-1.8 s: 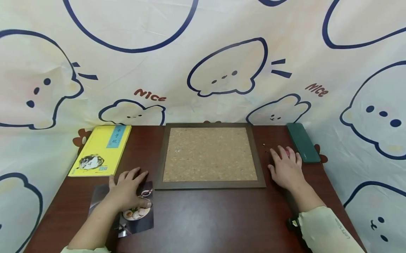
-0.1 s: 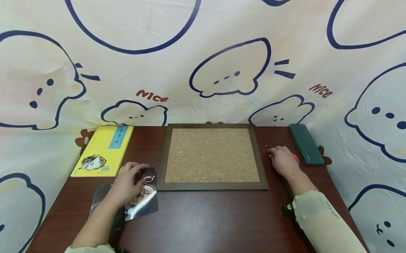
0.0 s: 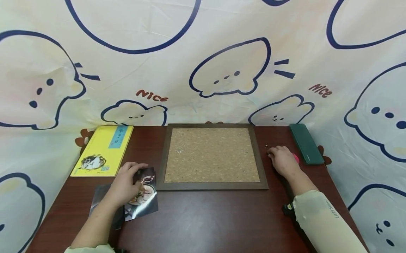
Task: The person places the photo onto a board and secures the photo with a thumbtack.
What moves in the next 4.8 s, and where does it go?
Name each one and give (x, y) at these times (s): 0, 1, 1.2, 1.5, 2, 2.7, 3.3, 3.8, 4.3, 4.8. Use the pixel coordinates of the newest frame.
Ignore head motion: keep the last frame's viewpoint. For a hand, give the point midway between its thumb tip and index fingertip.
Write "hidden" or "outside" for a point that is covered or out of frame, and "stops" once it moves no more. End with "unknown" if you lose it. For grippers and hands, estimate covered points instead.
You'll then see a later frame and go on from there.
ramen bowl photo: (141, 194) (153, 184) (157, 182) (160, 178) (165, 172) (175, 162) (184, 157) (188, 155) stops
left hand: (139, 173) (137, 167) (140, 165) (144, 161) (152, 156) (162, 148) (171, 145) (177, 143) stops
right hand: (265, 154) (261, 154) (258, 153) (253, 152) (244, 151) (229, 147) (216, 144) (204, 143) (195, 141) (190, 139)

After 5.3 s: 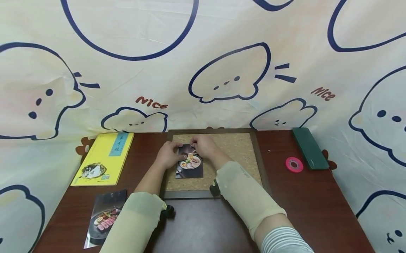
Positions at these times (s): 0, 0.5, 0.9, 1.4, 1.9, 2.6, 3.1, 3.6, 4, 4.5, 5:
left hand: (180, 151) (180, 151) (180, 151) (180, 151) (180, 150) (180, 151) (180, 151) (179, 151) (173, 156) (162, 164) (149, 173)
right hand: (188, 145) (186, 145) (186, 144) (187, 143) (187, 146) (188, 146) (194, 147) (208, 147) (219, 150) (232, 154) (246, 155)

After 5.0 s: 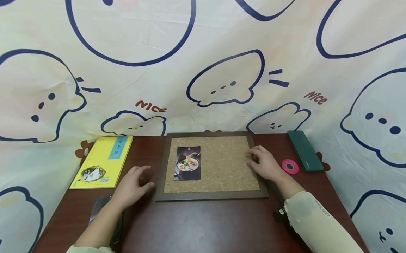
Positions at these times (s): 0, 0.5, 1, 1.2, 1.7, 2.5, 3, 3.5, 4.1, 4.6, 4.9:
sliced steak photo: (101, 209) (101, 209) (101, 209) (101, 209) (103, 223) (104, 222) (108, 218) (118, 208) (142, 186) (159, 175) (170, 170)
left hand: (148, 175) (132, 186) (121, 192) (116, 196) (106, 200) (105, 201) (109, 199) (114, 190) (133, 173) (150, 163) (160, 161)
right hand: (243, 157) (256, 154) (261, 154) (262, 153) (261, 153) (261, 154) (258, 154) (256, 153) (252, 153) (249, 152) (245, 152)

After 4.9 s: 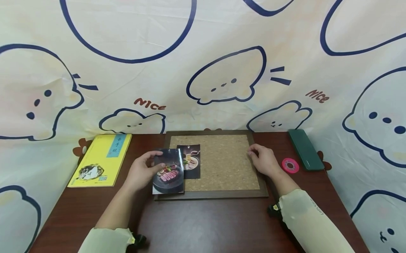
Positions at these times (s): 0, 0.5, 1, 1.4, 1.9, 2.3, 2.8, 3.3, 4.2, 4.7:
sliced steak photo: (168, 171) (184, 167) (198, 163) (207, 162) (215, 162) (220, 162) stops
left hand: (159, 160) (175, 155) (189, 151) (198, 150) (205, 149) (210, 149) stops
right hand: (245, 151) (238, 150) (230, 148) (225, 147) (219, 145) (217, 144) stops

